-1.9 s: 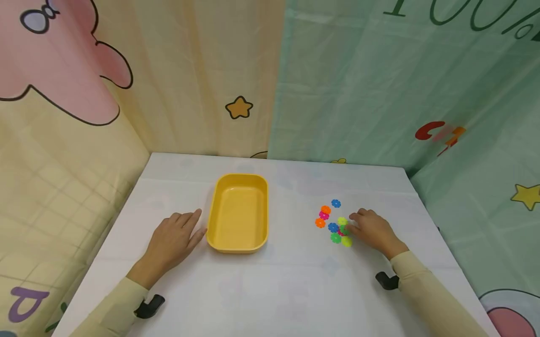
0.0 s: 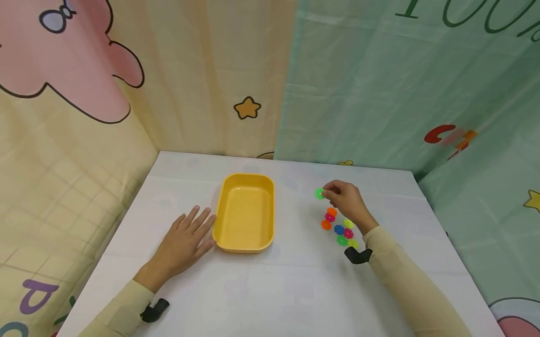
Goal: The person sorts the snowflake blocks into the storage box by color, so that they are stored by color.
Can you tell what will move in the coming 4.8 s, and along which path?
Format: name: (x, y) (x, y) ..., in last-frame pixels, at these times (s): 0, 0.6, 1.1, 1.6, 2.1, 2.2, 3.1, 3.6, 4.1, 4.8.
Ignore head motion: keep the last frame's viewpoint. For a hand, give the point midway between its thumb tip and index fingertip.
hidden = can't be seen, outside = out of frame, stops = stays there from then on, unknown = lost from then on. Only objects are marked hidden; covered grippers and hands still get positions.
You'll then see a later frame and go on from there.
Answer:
green snowflake block: (320, 194) (303, 186) (287, 184) (265, 180) (246, 182) (243, 182) (236, 193) stops
left hand: (212, 231) (218, 238) stops
right hand: (322, 192) (304, 185) (288, 182) (267, 177) (247, 181) (245, 183) (240, 197) (237, 194) (245, 183) (322, 179)

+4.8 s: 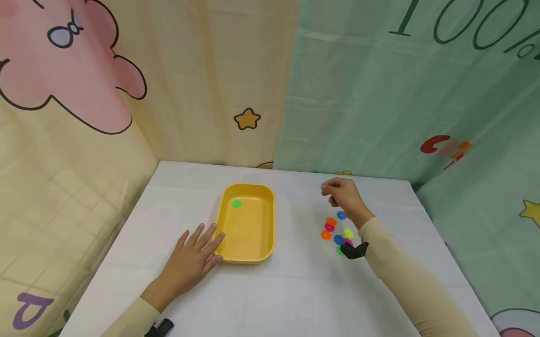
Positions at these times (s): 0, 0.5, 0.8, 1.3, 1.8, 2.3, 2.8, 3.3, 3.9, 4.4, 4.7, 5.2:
green snowflake block: (340, 250) (340, 250) (340, 250) (340, 250) (340, 250) (340, 250) (340, 250) (339, 249) (338, 246) (337, 222) (332, 204) (308, 186)
right hand: (320, 188) (350, 207) (356, 216) (347, 243) (343, 250) (340, 252) (340, 252) (341, 252) (339, 246) (338, 221) (334, 204) (308, 185)

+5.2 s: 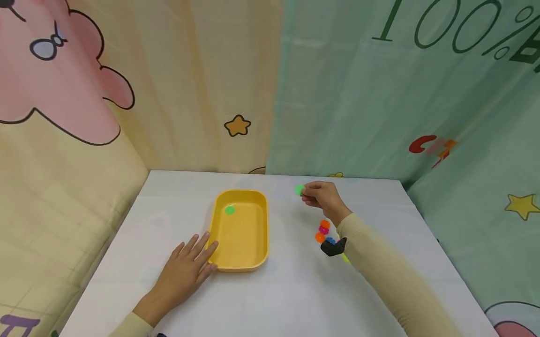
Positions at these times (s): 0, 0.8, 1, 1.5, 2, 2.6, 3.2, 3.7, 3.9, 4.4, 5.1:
green snowflake block: (300, 190) (249, 190) (245, 192) (241, 201) (242, 206) (239, 210) stops
right hand: (300, 188) (250, 190) (247, 192) (242, 199) (243, 204) (243, 205) (242, 202) (262, 192) (277, 191) (308, 187) (343, 196)

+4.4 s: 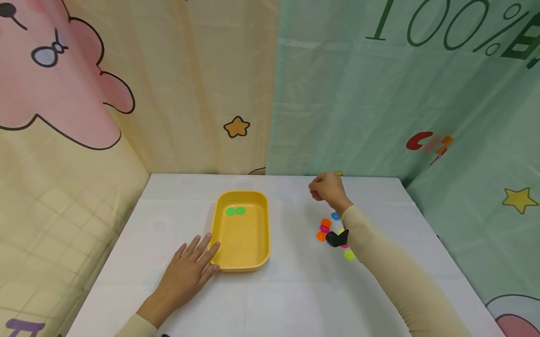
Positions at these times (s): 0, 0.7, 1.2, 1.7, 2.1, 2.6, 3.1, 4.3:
right hand: (308, 186) (342, 194) (351, 202) (349, 208) (346, 209) (339, 214) stops

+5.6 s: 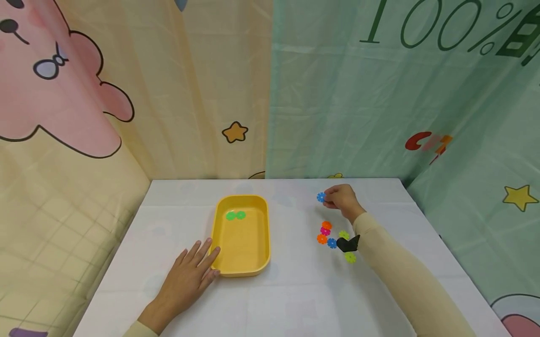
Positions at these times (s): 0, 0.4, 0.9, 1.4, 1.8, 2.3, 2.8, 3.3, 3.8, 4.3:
blue snowflake block: (321, 198) (311, 192) (293, 184) (273, 186) (259, 189) (242, 202) (230, 220) (229, 225) stops
right hand: (324, 196) (314, 190) (295, 184) (275, 185) (260, 187) (242, 203) (231, 220) (230, 226) (229, 225) (228, 219)

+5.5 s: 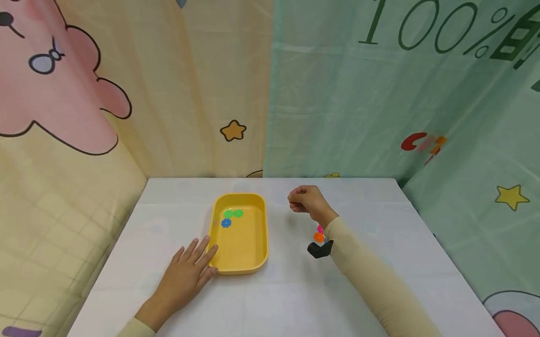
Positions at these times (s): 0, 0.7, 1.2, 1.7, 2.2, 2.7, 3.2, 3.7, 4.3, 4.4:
blue snowflake block: (329, 242) (329, 242) (329, 242) (329, 242) (329, 242) (328, 241) (327, 241) (325, 229) (319, 204) (318, 204)
right hand: (286, 197) (328, 205) (335, 218) (329, 232) (327, 242) (327, 244) (327, 241) (326, 227) (321, 204) (320, 203)

